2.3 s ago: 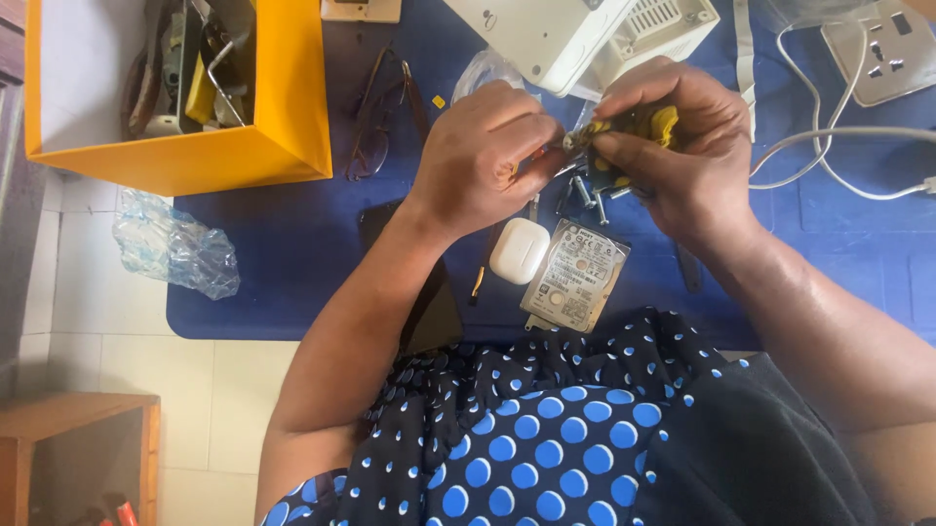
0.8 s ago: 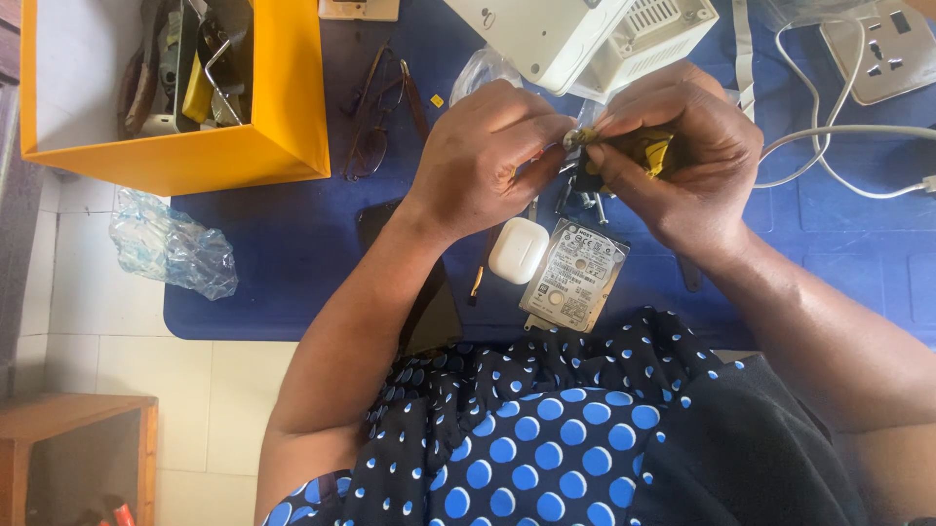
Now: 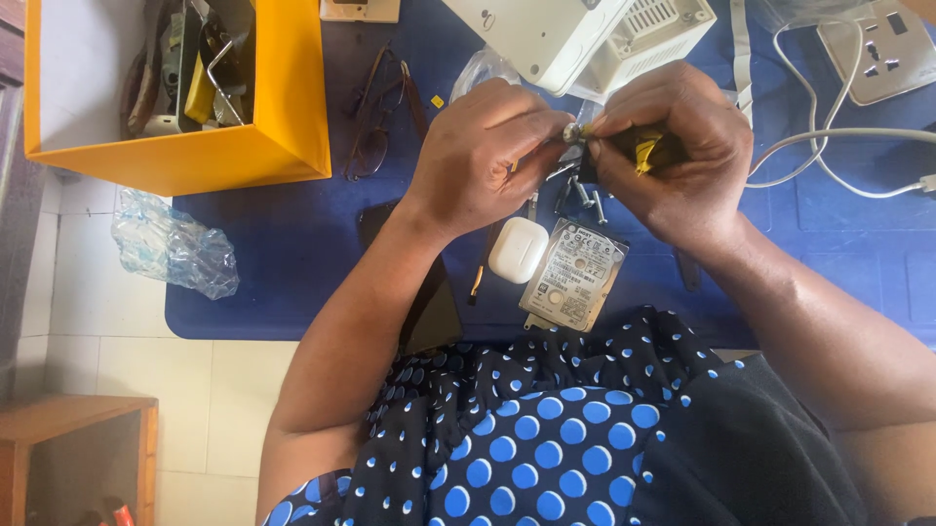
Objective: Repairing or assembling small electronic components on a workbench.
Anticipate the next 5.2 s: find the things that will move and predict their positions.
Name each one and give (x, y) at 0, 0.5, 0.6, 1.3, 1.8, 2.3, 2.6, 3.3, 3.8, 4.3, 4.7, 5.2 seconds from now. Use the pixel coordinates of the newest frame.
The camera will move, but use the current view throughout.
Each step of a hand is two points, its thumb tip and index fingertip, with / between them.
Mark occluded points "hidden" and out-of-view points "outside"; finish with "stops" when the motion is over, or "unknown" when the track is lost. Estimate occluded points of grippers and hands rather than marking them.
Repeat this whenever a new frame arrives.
silver metal bolt: (572, 134) (569, 127) (569, 124) (568, 119) (566, 119) (571, 120) (580, 122) (585, 116) stops
left hand: (565, 147)/(570, 125) (569, 145)/(565, 118) (569, 140)/(564, 114) (566, 136)/(582, 101) (574, 134)/(574, 103) (574, 137)/(581, 99) (578, 142)/(584, 104) (565, 139)/(566, 107) (579, 149)/(574, 117) (579, 149)/(573, 122) (589, 151)/(575, 125) (584, 159)/(566, 128)
right hand: (595, 147)/(609, 134) (604, 148)/(619, 138) (604, 147)/(620, 137) (613, 122)/(618, 97) (599, 133)/(600, 111) (599, 131)/(596, 113) (611, 113)/(606, 101) (640, 92)/(623, 83) (629, 106)/(621, 90) (634, 102)/(622, 95) (629, 88)/(607, 81) (622, 123)/(606, 93)

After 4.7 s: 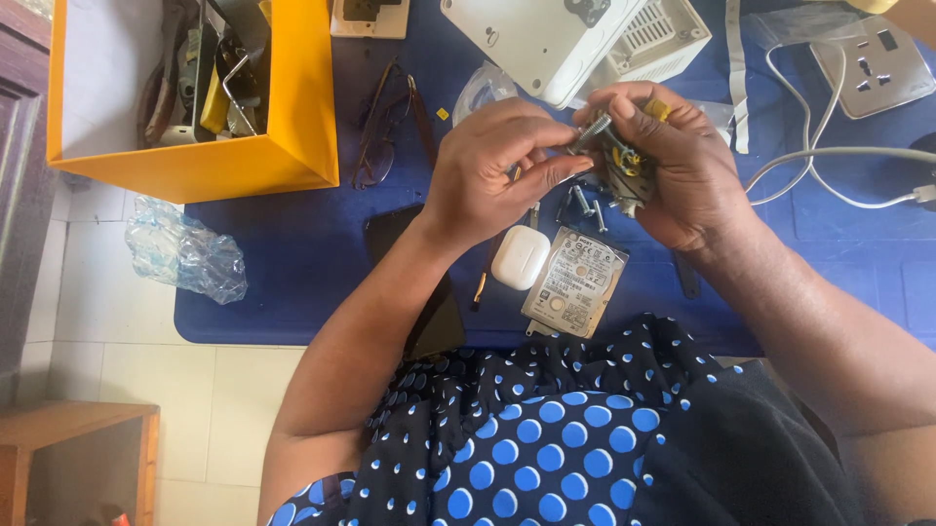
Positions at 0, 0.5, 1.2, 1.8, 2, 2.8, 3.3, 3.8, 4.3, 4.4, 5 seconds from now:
yellow and black patterned rag: (629, 156) (619, 164) (626, 153) (626, 153) (624, 150) (612, 142) (597, 151) (612, 138) (600, 152) (598, 152) (605, 182)
silver metal bolt: (589, 133) (587, 134) (582, 137) (580, 140) (582, 140) (572, 132) (565, 150) (576, 141) (567, 148) (565, 145) (577, 143)
left hand: (586, 166)/(573, 141) (581, 173)/(564, 144) (570, 178)/(559, 150) (583, 173)/(569, 161) (582, 173)/(570, 160) (574, 164)/(556, 151) (571, 180)/(550, 160) (574, 171)/(556, 161) (570, 165)/(558, 153) (572, 159)/(559, 147) (587, 160)/(580, 125)
right hand: (623, 107)/(603, 100) (618, 140)/(602, 111) (590, 155)/(596, 128) (630, 111)/(608, 113) (627, 106)/(603, 101) (662, 104)/(591, 95) (588, 151)/(584, 112) (618, 120)/(614, 102) (602, 141)/(603, 125) (605, 137)/(602, 121) (602, 138)/(584, 131)

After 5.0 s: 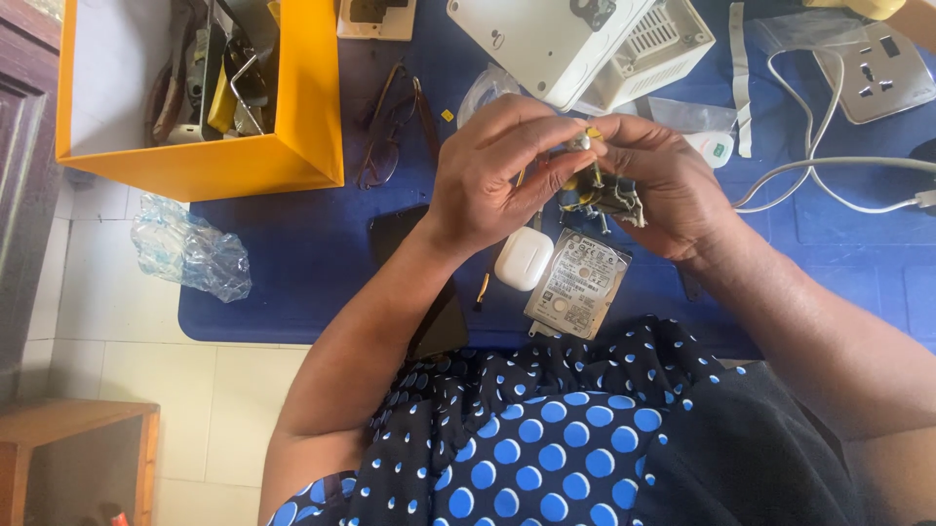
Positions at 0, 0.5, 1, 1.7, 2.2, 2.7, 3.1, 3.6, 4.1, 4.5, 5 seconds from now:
yellow and black patterned rag: (607, 183) (614, 145) (597, 164) (606, 154) (610, 147) (602, 152) (609, 143) (602, 162) (600, 156) (590, 163) (610, 169)
left hand: (589, 161)/(582, 125) (576, 161)/(572, 136) (562, 150)/(557, 133) (582, 161)/(573, 140) (571, 154)/(572, 133) (570, 160)/(576, 143) (573, 160)/(580, 138) (572, 160)/(573, 139) (570, 159)/(573, 136) (569, 162)/(568, 147) (564, 157)/(563, 140)
right hand: (604, 139)/(586, 132) (619, 124)/(602, 108) (607, 166)/(618, 148) (601, 145)/(613, 125) (600, 162)/(620, 155) (597, 157)/(606, 141) (617, 149)/(632, 124) (589, 169)/(589, 155) (612, 144)/(621, 138) (597, 159)/(609, 155) (632, 153)/(624, 138)

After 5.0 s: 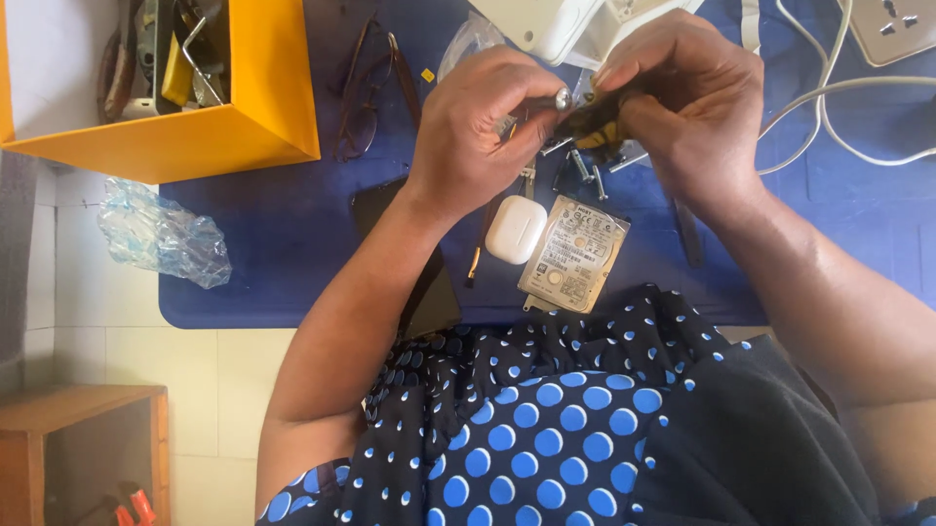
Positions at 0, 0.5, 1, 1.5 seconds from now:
yellow and black patterned rag: (605, 123) (637, 144) (623, 174) (621, 171)
silver metal bolt: (557, 101) (538, 79) (476, 36) (477, 68)
left hand: (555, 112)/(552, 92) (549, 88)/(537, 78) (490, 49)/(471, 44) (486, 79)/(468, 65)
right hand: (630, 103)/(620, 86) (654, 99)/(630, 101) (622, 126)/(601, 136) (618, 122)/(602, 132)

